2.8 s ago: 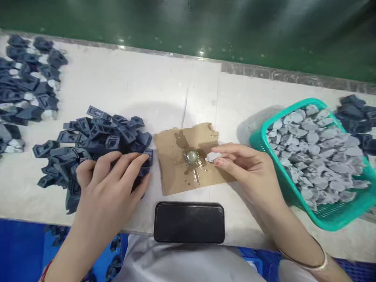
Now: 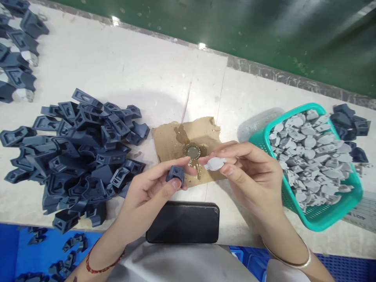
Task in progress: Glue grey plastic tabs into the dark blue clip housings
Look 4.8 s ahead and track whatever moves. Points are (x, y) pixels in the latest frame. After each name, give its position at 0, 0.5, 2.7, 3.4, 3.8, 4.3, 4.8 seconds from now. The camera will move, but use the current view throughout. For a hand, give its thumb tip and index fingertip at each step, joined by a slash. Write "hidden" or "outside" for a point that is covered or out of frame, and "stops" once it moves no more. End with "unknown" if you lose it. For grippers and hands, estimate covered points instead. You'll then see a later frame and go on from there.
dark blue clip housing: (175, 175) (178, 181) (207, 108) stops
grey plastic tab: (215, 164) (197, 176) (216, 118) stops
dark blue clip housing: hidden hidden (146, 170) (186, 184) (180, 177) stops
grey plastic tab: hidden hidden hidden (260, 155) (212, 152) (199, 154) (203, 160)
left hand: (182, 176)/(192, 163) (177, 178)/(186, 182) (151, 177)/(141, 159) (189, 187)/(179, 177) (185, 178)/(186, 171) stops
right hand: (219, 166)/(218, 160) (201, 178)/(199, 175) (290, 132)/(283, 132) (258, 159)/(256, 146) (212, 155)/(209, 150) (203, 158)/(195, 158) (203, 163)/(206, 162)

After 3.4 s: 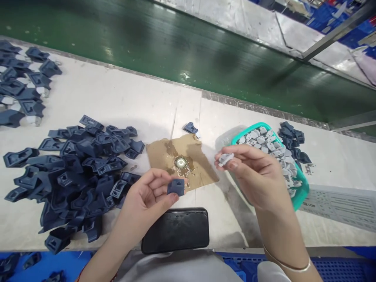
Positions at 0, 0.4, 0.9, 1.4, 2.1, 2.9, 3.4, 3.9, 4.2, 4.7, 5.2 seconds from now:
dark blue clip housing: (176, 187) (172, 183) (170, 183) (171, 182) (170, 184) (187, 165) (213, 135) stops
grey plastic tab: (225, 159) (196, 161) (186, 163) (189, 167) (182, 178) (201, 162) (213, 145) stops
dark blue clip housing: hidden hidden hidden hidden hidden hidden (133, 176) (165, 189) (172, 191) (169, 192) (172, 189)
grey plastic tab: hidden hidden hidden hidden hidden hidden hidden (265, 147) (276, 146) (214, 165) (193, 164)
left hand: (179, 189)/(171, 182) (175, 183)/(176, 177) (178, 184)/(177, 181) (177, 184)/(177, 181) (177, 186)/(178, 183) (167, 192)/(168, 170) (133, 189)/(142, 176) (164, 197)/(160, 179) (173, 194)/(166, 189) (174, 193)/(173, 187) (175, 190)/(173, 185)
right hand: (224, 161)/(221, 152) (195, 163)/(193, 159) (190, 166)/(183, 166) (189, 170)/(191, 168) (184, 180)/(184, 184) (202, 167)/(201, 167) (217, 147)/(212, 150) (264, 147)/(261, 143) (272, 150)/(270, 141) (218, 166)/(207, 158) (193, 167)/(185, 162)

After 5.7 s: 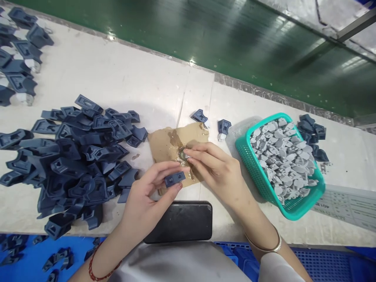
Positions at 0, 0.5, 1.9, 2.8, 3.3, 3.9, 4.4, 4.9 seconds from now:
dark blue clip housing: (175, 179) (173, 178) (170, 179) (184, 194) (191, 169) (174, 116) stops
grey plastic tab: (187, 155) (194, 165) (181, 172) (190, 179) (200, 155) (181, 106) stops
dark blue clip housing: hidden hidden hidden hidden hidden hidden (124, 136) (136, 145)
left hand: (180, 182)/(180, 168) (180, 182)/(183, 168) (179, 179)/(182, 170) (193, 181)/(201, 198) (176, 178)/(184, 169) (168, 195)/(181, 191) (131, 139)/(130, 125) (149, 155)/(139, 130)
right hand: (192, 159)/(181, 155) (192, 168)/(197, 158) (183, 176)/(176, 172) (179, 192)/(178, 172) (180, 174)/(187, 150) (169, 125)/(185, 93) (276, 147)/(274, 136) (261, 132)/(262, 131)

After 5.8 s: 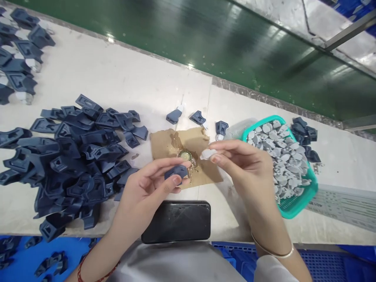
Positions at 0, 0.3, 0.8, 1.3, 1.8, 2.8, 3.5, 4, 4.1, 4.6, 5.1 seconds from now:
dark blue clip housing: (176, 173) (175, 172) (174, 177) (173, 173) (174, 174) (178, 186) (180, 193) (217, 133) (212, 130) stops
grey plastic tab: (207, 154) (195, 155) (192, 157) (196, 161) (187, 167) (185, 175) (186, 175) (229, 124) (228, 123) (222, 121) (216, 120)
left hand: (183, 173)/(184, 163) (177, 172)/(182, 165) (180, 178)/(174, 172) (177, 175)/(179, 170) (178, 175)/(181, 170) (176, 181)/(196, 185) (183, 179)/(195, 194) (180, 187)/(185, 193) (181, 189)/(186, 197) (174, 191)/(183, 188) (145, 197)/(129, 177)
right hand: (207, 157)/(211, 150) (197, 157)/(195, 155) (193, 159)/(192, 157) (194, 160)/(197, 155) (186, 167)/(188, 161) (174, 187)/(167, 162) (175, 187)/(179, 176) (208, 137)/(228, 107) (210, 137)/(226, 105) (265, 147)/(267, 135) (265, 145)/(265, 139)

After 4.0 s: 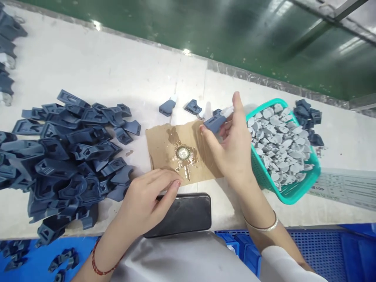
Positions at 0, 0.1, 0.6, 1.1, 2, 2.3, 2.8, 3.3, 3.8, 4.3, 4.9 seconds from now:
grey plastic tab: (227, 112) (225, 112) (218, 110) (212, 108) stops
dark blue clip housing: hidden hidden hidden hidden hidden hidden hidden hidden hidden (124, 181) (143, 187)
grey plastic tab: hidden hidden hidden (273, 132) hidden hidden hidden hidden hidden (214, 148) (209, 148)
left hand: (176, 182)/(183, 188) (178, 184)/(184, 192) (171, 186)/(178, 183) (135, 197)/(116, 177) (143, 196)/(138, 178) (144, 202)/(135, 179) (164, 230)/(156, 195) (160, 231)/(161, 205) (157, 216)/(166, 212) (129, 184)/(133, 165) (151, 187)/(147, 171)
right hand: (205, 128)/(224, 93) (207, 128)/(222, 91) (265, 134)/(268, 122) (264, 132)/(265, 125) (174, 200)/(153, 200) (173, 202)/(154, 198) unknown

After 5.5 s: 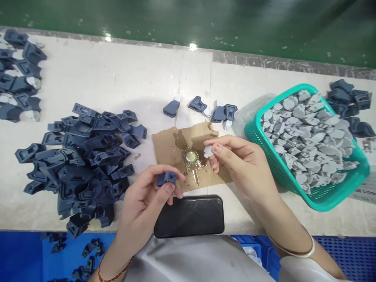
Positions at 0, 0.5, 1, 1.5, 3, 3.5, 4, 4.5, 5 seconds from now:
dark blue clip housing: (167, 180) (170, 174) (166, 174) (171, 175) (177, 176) (178, 178) (175, 178) (201, 131) (217, 117)
grey plastic tab: (209, 151) (202, 153) (203, 154) (205, 149) (187, 171) (187, 172) (183, 173) (216, 126) hidden
left hand: (171, 178)/(178, 176) (180, 177)/(182, 169) (171, 178)/(175, 168) (175, 179)/(183, 167) (180, 178)/(185, 173) (181, 179)/(185, 176) (179, 179)/(184, 177) (148, 189)/(147, 169) (134, 198)/(134, 184)
right hand: (206, 145)/(203, 147) (205, 150)/(201, 150) (204, 155)/(201, 150) (204, 148)/(207, 149) (186, 162)/(190, 174) (187, 163)/(192, 178) (180, 165)/(190, 179) (212, 117)/(218, 130) (269, 100)/(260, 96)

